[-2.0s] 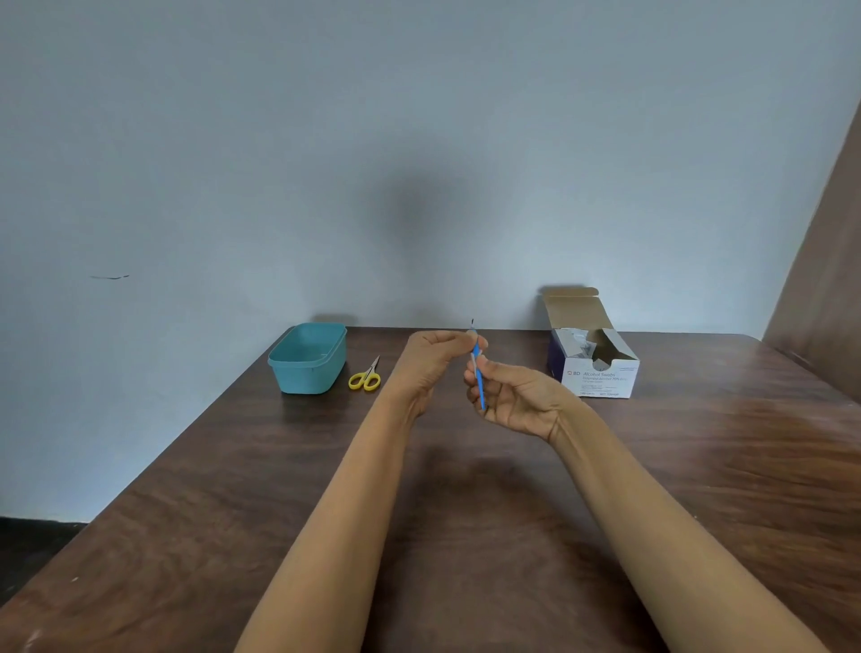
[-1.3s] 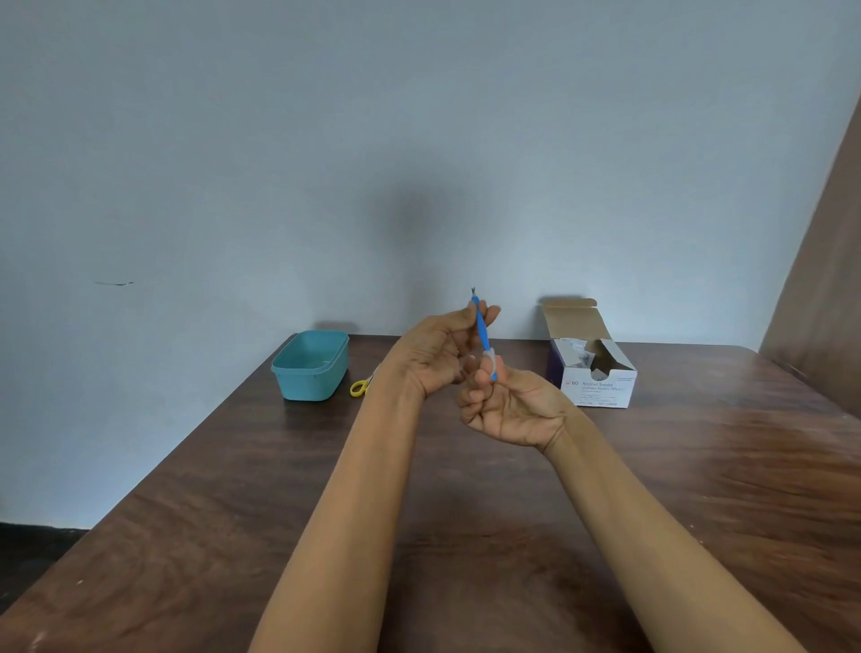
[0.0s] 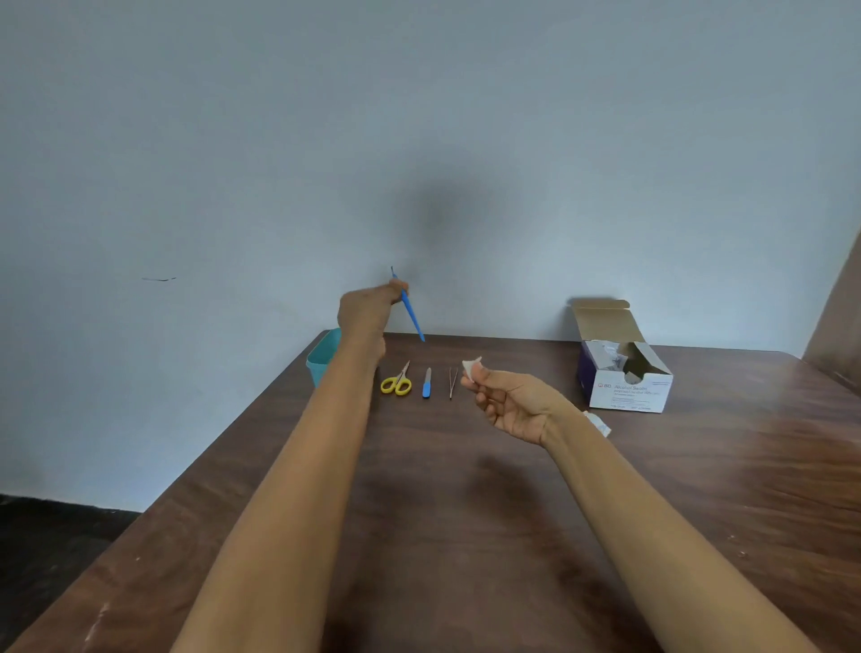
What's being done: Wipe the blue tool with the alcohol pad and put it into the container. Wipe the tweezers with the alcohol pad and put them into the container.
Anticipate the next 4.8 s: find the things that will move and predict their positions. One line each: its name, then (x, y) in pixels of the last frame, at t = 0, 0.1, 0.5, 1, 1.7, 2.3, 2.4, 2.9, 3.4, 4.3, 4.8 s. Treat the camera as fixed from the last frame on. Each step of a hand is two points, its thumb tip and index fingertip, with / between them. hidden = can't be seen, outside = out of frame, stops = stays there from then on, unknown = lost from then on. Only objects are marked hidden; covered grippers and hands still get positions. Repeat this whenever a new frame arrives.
blue plastic tool with thin metal tip: (409, 307) (389, 308) (342, 326) hidden hidden hidden hidden hidden hidden hidden hidden
white alcohol pad: (471, 368) (464, 360) (452, 369) (448, 371) (486, 357) (500, 356) (499, 358) (525, 394) (550, 422) stops
metal tweezers: (452, 382) (452, 382) (452, 382) (452, 382) (452, 382) (467, 384) (470, 385) (485, 386) (523, 436) (533, 444) (537, 444)
left hand: (404, 282)/(407, 289) (388, 279)/(390, 287) (340, 300)/(340, 310) (344, 350)/(334, 343) (413, 303)/(398, 306) (444, 377)/(442, 375) (439, 376)/(441, 378) (472, 407)/(481, 413) (501, 457)/(508, 463) (513, 463)/(523, 471) (514, 461)/(524, 468)
right hand: (468, 372)/(464, 381) (461, 362)/(457, 370) (449, 363)/(450, 370) (443, 366)/(447, 373) (480, 355)/(486, 355) (493, 357)/(498, 357) (493, 359)/(497, 358) (519, 398)/(524, 391) (543, 428)/(550, 420) (539, 427)/(547, 423) (550, 425)/(559, 425)

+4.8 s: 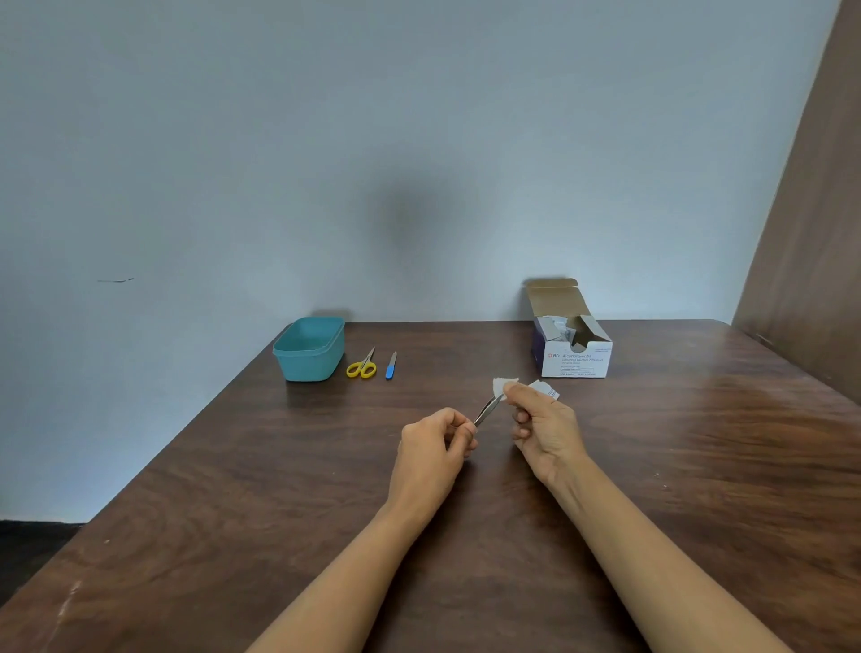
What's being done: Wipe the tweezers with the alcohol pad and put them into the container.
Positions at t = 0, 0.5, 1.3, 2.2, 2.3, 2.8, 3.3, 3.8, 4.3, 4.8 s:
white alcohol pad: (503, 388) (503, 389) (495, 392) (495, 393) (497, 393) (492, 396) (491, 399) (492, 394) (504, 395) (486, 403)
right hand: (500, 390)/(508, 389) (505, 385)/(508, 398) (495, 394)/(492, 398) (490, 392)/(491, 398) (493, 387)/(491, 400) (489, 395)/(484, 398) (492, 393)/(486, 395) (488, 392)/(494, 392) (505, 389)/(497, 395) (488, 396)/(480, 398)

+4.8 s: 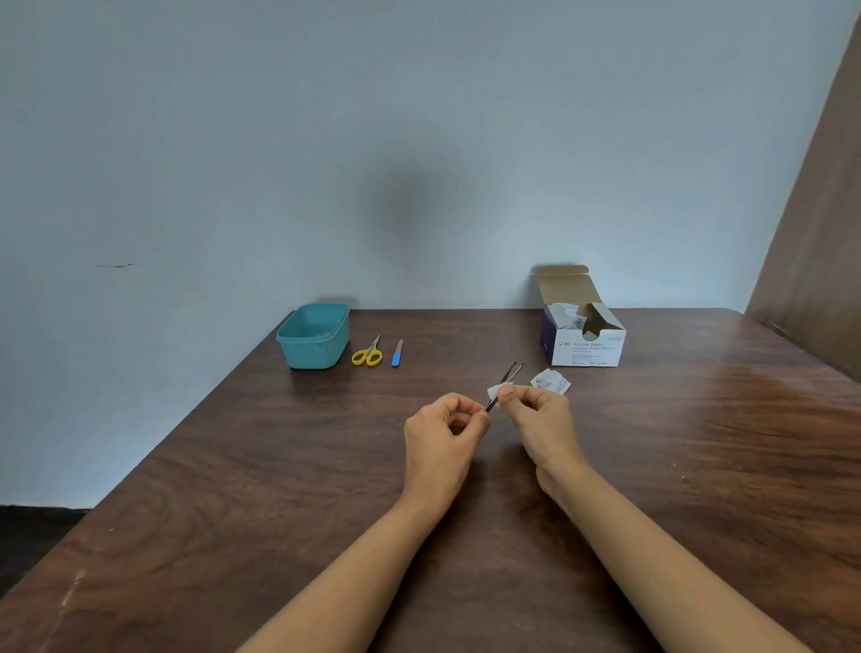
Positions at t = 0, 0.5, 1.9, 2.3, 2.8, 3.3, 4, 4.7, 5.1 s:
white alcohol pad: (498, 392) (497, 392) (527, 373) (513, 383) (484, 401) (486, 403) (516, 384) (483, 407) (485, 403)
metal tweezers: (503, 386) (503, 385) (516, 399) (507, 400) (497, 385) (494, 384) (508, 405) (489, 390) (491, 386)
left hand: (485, 413)/(488, 415) (490, 415)/(491, 414) (505, 426)/(505, 426) (495, 424)/(497, 423) (482, 413)/(485, 412) (487, 419)/(485, 421) (496, 428)/(495, 429) (483, 419)/(482, 422) (486, 422)/(484, 422)
right hand: (500, 385)/(491, 387) (493, 390)/(499, 391) (529, 365)/(525, 384) (510, 374)/(509, 389) (484, 396)/(480, 411) (485, 399)/(483, 414) (515, 373)/(508, 396) (479, 403)/(479, 418) (481, 398)/(484, 413)

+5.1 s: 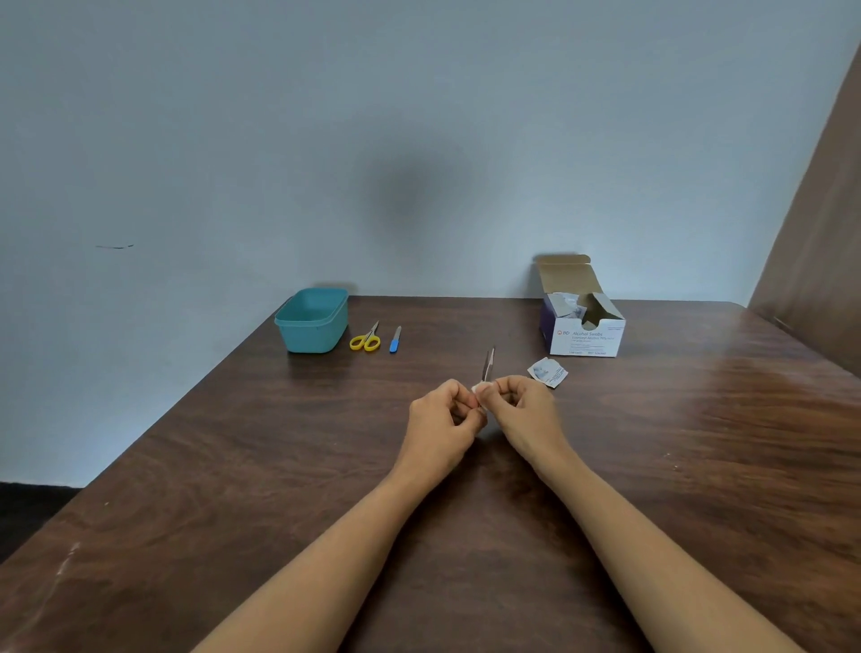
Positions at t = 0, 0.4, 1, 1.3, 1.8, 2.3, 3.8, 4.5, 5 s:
white alcohol pad: (480, 389) (503, 375) (516, 370) (528, 355) (517, 357) (521, 357) (517, 359) (514, 358) (522, 362)
metal tweezers: (487, 372) (499, 391) (505, 393) (497, 388) (498, 373) (499, 377) (502, 382) (500, 382) (506, 386)
right hand: (477, 384)/(479, 399) (506, 360)/(504, 382) (519, 360)/(514, 377) (534, 348)/(534, 358) (518, 357)/(516, 357) (520, 359)/(522, 353) (512, 362)/(517, 351) (511, 360)/(512, 356) (520, 360)/(518, 359)

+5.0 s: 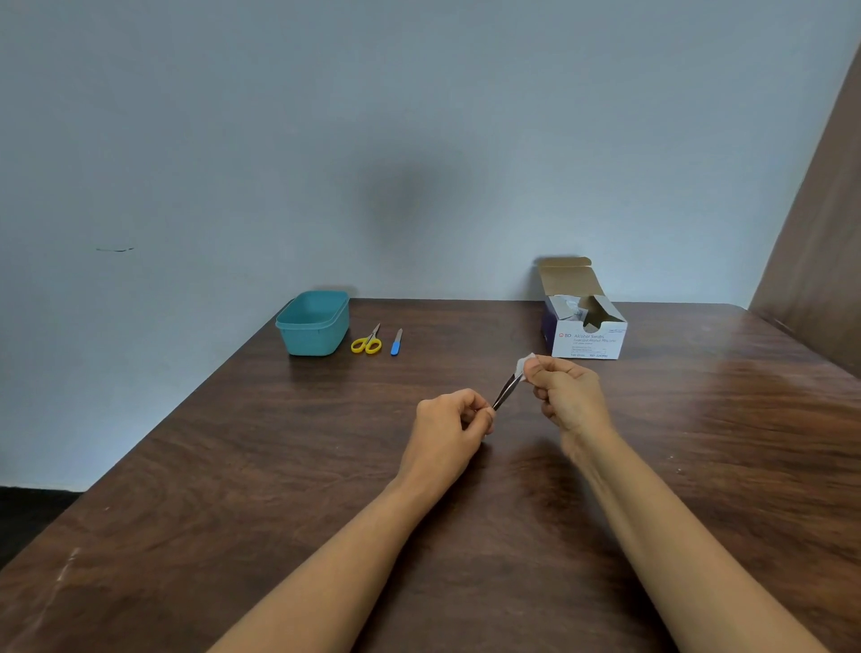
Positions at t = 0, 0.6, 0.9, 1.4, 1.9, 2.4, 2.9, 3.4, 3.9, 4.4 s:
white alcohol pad: (525, 365) (515, 366) (513, 363) (514, 366) (516, 367) (504, 372) (490, 384) (494, 379) (491, 384) (489, 391)
metal tweezers: (509, 389) (503, 388) (502, 385) (502, 387) (504, 390) (498, 389) (494, 379) (501, 367) (498, 372) (496, 375)
left hand: (490, 406)/(495, 414) (488, 405)/(492, 414) (488, 405)/(493, 413) (490, 406)/(496, 414) (490, 408)/(496, 417) (486, 408)/(488, 420) (485, 403)/(488, 414) (488, 397)/(490, 394) (487, 407)/(493, 407) (486, 405)/(491, 402)
right hand: (523, 363)/(521, 362) (513, 361)/(512, 360) (515, 362)/(512, 358) (519, 363)/(515, 358) (518, 363)/(518, 364) (504, 374)/(503, 371) (490, 386)/(493, 383) (494, 378)/(492, 379) (492, 380)/(488, 387) (484, 398)/(479, 405)

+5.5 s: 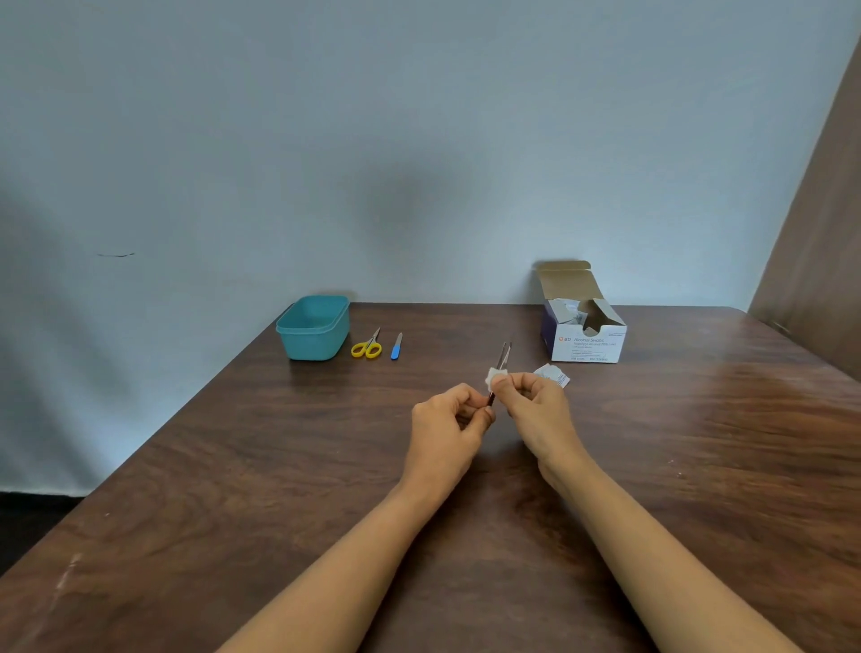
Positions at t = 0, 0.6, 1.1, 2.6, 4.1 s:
white alcohol pad: (495, 378) (530, 360) (533, 363) (486, 386) (524, 352)
metal tweezers: (499, 370) (517, 390) (518, 390) (491, 371) (498, 363)
right hand: (495, 374)/(491, 399) (533, 348)/(537, 386) (539, 363)/(536, 372) (482, 391)/(488, 393) (520, 359)/(520, 359)

